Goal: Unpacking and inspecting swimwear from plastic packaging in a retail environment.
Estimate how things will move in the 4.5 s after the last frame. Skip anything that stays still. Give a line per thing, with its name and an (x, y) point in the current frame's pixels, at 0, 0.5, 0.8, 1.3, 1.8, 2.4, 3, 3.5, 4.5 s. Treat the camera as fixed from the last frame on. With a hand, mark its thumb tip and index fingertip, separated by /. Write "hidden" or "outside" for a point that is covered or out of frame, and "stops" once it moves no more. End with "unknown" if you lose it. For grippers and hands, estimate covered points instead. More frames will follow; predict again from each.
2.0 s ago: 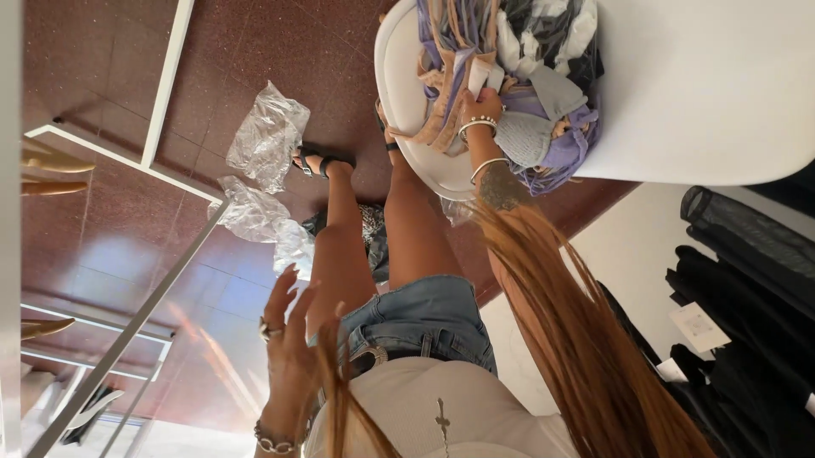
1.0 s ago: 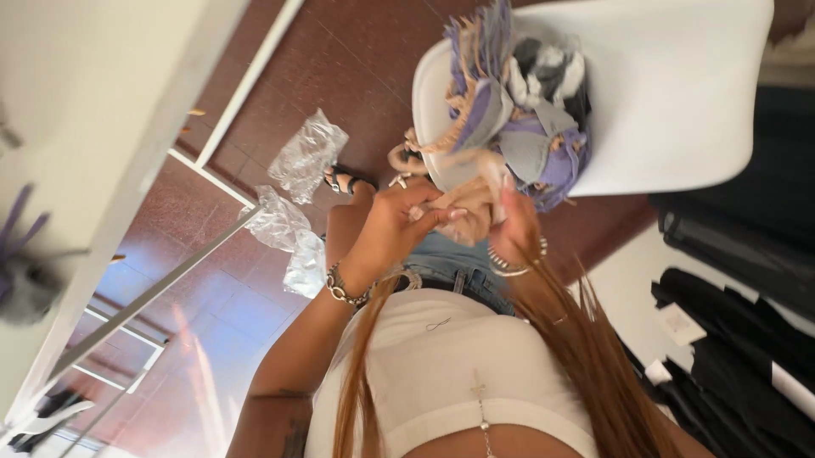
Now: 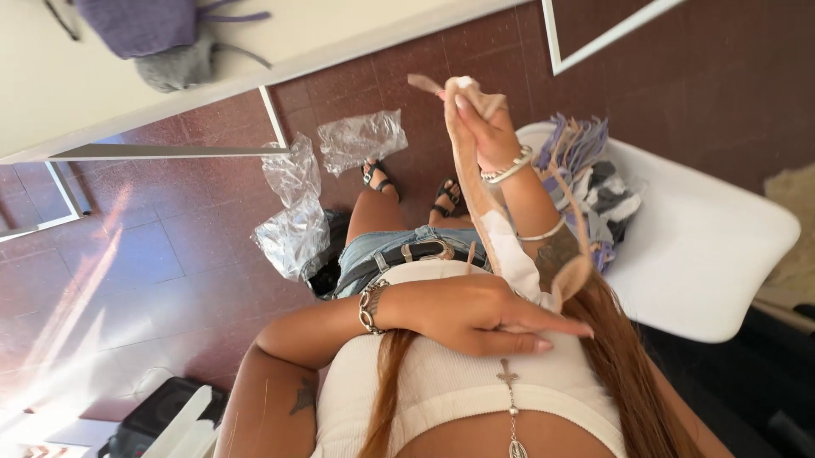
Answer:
beige string bikini bottom: (490, 210) (460, 160) (428, 150) (353, 128) (314, 161) (330, 148) (324, 113) (289, 126) (245, 113)
left hand: (540, 344)/(587, 327) (419, 227)/(414, 223) (366, 164)/(357, 158) (323, 90)/(326, 86) (264, 75)/(251, 89) (248, 117)/(261, 100) (240, 91)/(216, 106) (225, 86)/(136, 77) (150, 118)/(115, 108)
right hand: (457, 100)/(451, 112) (432, 126)/(425, 102) (405, 153)/(394, 135) (421, 188)/(419, 177) (351, 107)/(354, 95) (365, 114)/(389, 115) (393, 46)/(438, 87) (360, 89)/(407, 108) (347, 84)/(366, 97)

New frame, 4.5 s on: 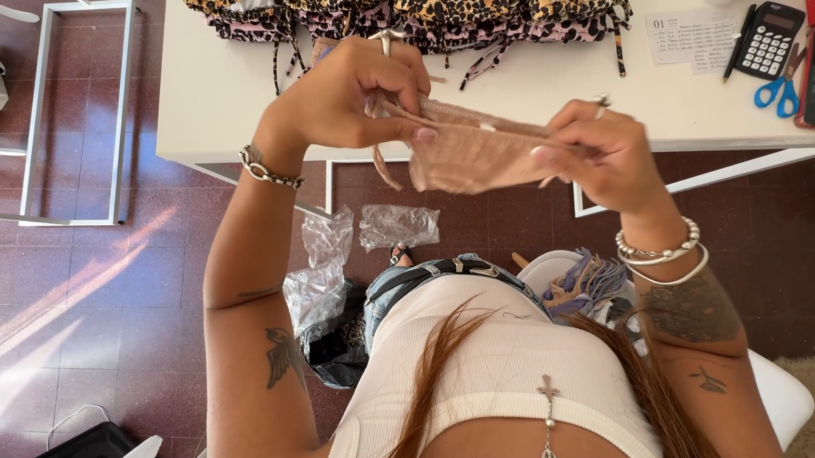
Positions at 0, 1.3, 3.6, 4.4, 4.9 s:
beige string bikini bottom: (474, 155) (506, 102) outside (504, 76) (510, 102)
left hand: (425, 140)/(411, 128) (447, 65)/(425, 73) unknown
right hand: (543, 157)/(544, 169) (598, 78)/(601, 78) outside (566, 91)/(567, 84) (591, 101)/(590, 96)

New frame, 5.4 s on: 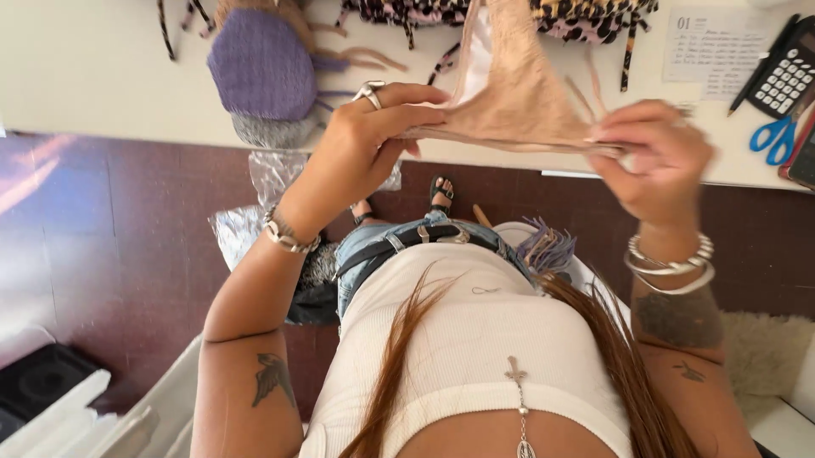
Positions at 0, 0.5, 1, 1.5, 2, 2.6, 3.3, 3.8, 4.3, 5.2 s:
beige string bikini bottom: (512, 95) (475, 124) (465, 118) (467, 112) (468, 128) (469, 143) (445, 158) (298, 212) (121, 15) hidden
left hand: (398, 135)/(440, 120) (433, 169)/(447, 172) (425, 167)/(427, 163) (438, 148)/(459, 158) (456, 154)/(460, 144) (460, 153)/(448, 130) (445, 153)/(428, 132) (296, 205)/(275, 174) outside/(92, 3) (153, 125)/(102, 115)
right hand: (588, 140)/(594, 139) (536, 154)/(525, 161) (530, 157)/(520, 163) (491, 153)/(475, 144) (452, 90)/(452, 64) (486, 119)/(484, 122) (454, 136)/(447, 110) (320, 186)/(300, 199) (130, 114)/(151, 54) (450, 303)/(453, 303)

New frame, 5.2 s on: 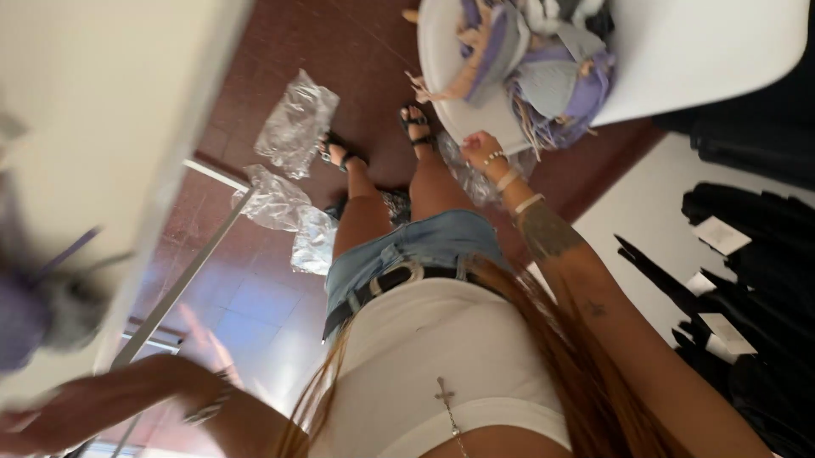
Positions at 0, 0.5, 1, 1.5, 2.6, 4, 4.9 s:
gray string bikini bottom: (507, 48) (505, 62) (596, 91) (550, 183) (456, 226) (356, 266) (356, 243)
left hand: (70, 387)/(39, 427) (453, 215)/(449, 205) (532, 174)/(524, 156) (583, 205)/(574, 178) (505, 320)/(490, 328) (327, 409)/(340, 396) (323, 367)/(307, 380)
right hand: (458, 149)/(461, 145) (494, 82)/(496, 90) (600, 113)/(600, 118) (526, 196)/(523, 175) (438, 204)/(412, 193) (421, 237)/(430, 241) (399, 164)/(391, 161)

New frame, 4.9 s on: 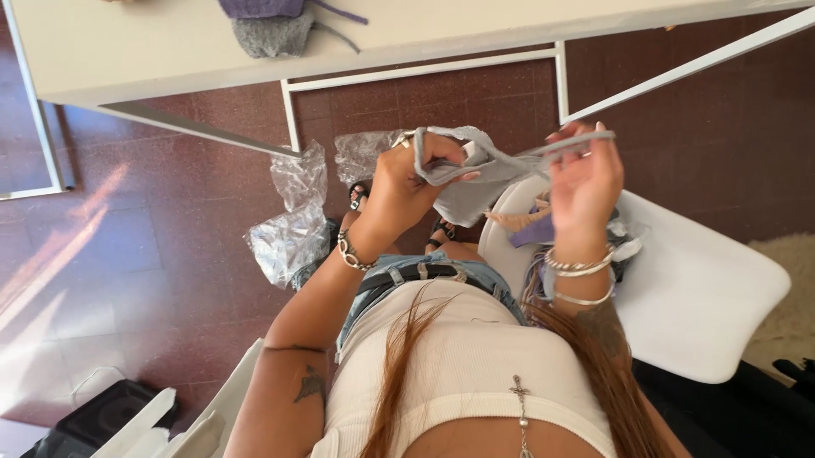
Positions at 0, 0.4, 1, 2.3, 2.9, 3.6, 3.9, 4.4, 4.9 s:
gray string bikini bottom: (474, 176) (464, 176) (475, 226) (485, 234) (467, 194) (467, 192) (464, 164) (424, 181) (457, 65)
left hand: (468, 167)/(460, 160) (467, 174)/(472, 181) (485, 222)/(478, 212) (485, 241)/(478, 200) (473, 186)/(470, 168) (454, 187)/(448, 164) (438, 180)/(440, 161) (412, 169)/(422, 159) (429, 68)/(422, 60)
right hand: (591, 133)/(582, 131) (483, 192)/(500, 158) (530, 189)/(527, 196) (501, 219)/(513, 219) (492, 164)/(482, 171) (492, 178)/(507, 170) (492, 174)/(505, 171) (459, 167)/(486, 173) (511, 69)/(524, 72)

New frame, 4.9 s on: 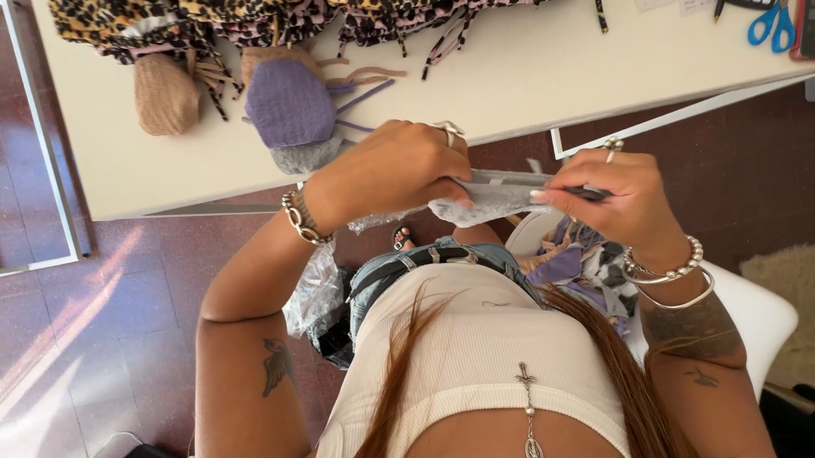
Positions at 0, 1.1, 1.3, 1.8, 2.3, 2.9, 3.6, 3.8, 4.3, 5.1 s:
gray string bikini bottom: (490, 197) (524, 70) (523, 77) (521, 83) (520, 80) (529, 85) (528, 83) (527, 69) (521, 73) (506, 92)
left hand: (468, 205)/(460, 195) (485, 119)/(486, 120) (490, 122)/(486, 124) (481, 130)/(488, 124) (474, 125)/(493, 93) (484, 139)/(528, 129) (484, 134)/(532, 112) (496, 127)/(529, 91) (484, 105)/(504, 102) (509, 114)/(516, 100)
right hand: (538, 197)/(549, 199) (577, 89)/(575, 86) (569, 111)/(574, 96) (572, 101)/(545, 115) (571, 85)/(565, 93) (663, 122)/(642, 121) (573, 140)/(569, 122) (587, 106)/(576, 100) (537, 113)/(527, 100) (519, 108)/(496, 77)

